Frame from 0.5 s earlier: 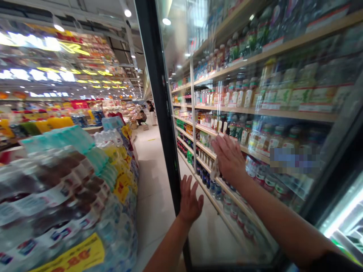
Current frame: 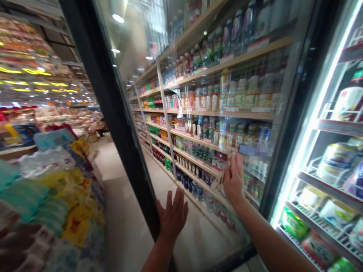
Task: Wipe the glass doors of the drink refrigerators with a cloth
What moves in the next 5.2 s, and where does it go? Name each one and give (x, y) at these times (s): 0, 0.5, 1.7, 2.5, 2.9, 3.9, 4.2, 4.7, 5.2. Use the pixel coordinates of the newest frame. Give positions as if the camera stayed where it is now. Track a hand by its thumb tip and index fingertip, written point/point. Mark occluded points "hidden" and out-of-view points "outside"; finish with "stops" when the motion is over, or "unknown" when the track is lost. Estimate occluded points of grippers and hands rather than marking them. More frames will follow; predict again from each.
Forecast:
beige cleaning cloth: (225, 170) (231, 177) (233, 153) (216, 167) (204, 170) (194, 172) (194, 182) (184, 205) (184, 180)
black-framed glass refrigerator door: (201, 117) (195, 120) (195, 110) (205, 121) (213, 124) (213, 123) (214, 121) (213, 123) (210, 124)
left hand: (185, 200)/(185, 191) (185, 200)/(185, 191) (180, 186)/(181, 179) (183, 182)/(183, 173) (220, 182)/(215, 166) (198, 175)/(202, 163) (195, 186)/(200, 175) (191, 204)/(190, 192) (195, 184)/(194, 173)
right hand: (224, 172)/(229, 160) (240, 170)/(238, 160) (237, 155)/(235, 143) (218, 175)/(214, 165) (220, 177)/(223, 161) (221, 171)/(229, 157) stops

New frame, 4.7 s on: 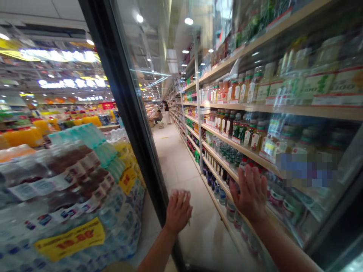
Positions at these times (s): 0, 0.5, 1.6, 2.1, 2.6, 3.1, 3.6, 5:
beige cleaning cloth: (180, 198) (180, 174) (173, 150) (201, 147) (234, 133) (127, 31) (218, 140) (215, 172)
left hand: (189, 200)/(189, 188) (193, 183)/(190, 170) (202, 164)/(191, 145) (211, 158)/(208, 137) (235, 154)/(246, 129) (151, 15)/outside (221, 160)/(227, 137) (232, 205)/(229, 184)
right hand: (230, 181)/(240, 168) (231, 182)/(241, 170) (235, 184)/(242, 171) (235, 184)/(241, 172) (235, 184)/(240, 171) (235, 184)/(239, 172) (235, 183)/(239, 171) (231, 194)/(229, 185)

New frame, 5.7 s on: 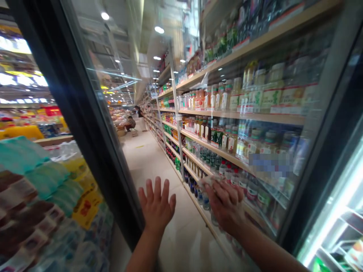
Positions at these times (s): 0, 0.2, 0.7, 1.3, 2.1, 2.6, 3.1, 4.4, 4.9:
beige cleaning cloth: (211, 185) (224, 170) (213, 161) (237, 138) (241, 99) (179, 100) (127, 157) (285, 64) (274, 154)
black-framed glass refrigerator door: (201, 121) (194, 120) (199, 109) (190, 109) (187, 114) (187, 117) (190, 119) (193, 111) (189, 109)
right hand: (214, 195)/(207, 185) (222, 179)/(223, 163) (215, 163)/(216, 145) (240, 136)/(246, 111) (238, 88)/(265, 57) (180, 94)/(184, 65) (141, 166)/(121, 165) (307, 24)/outside (287, 139)/(310, 120)

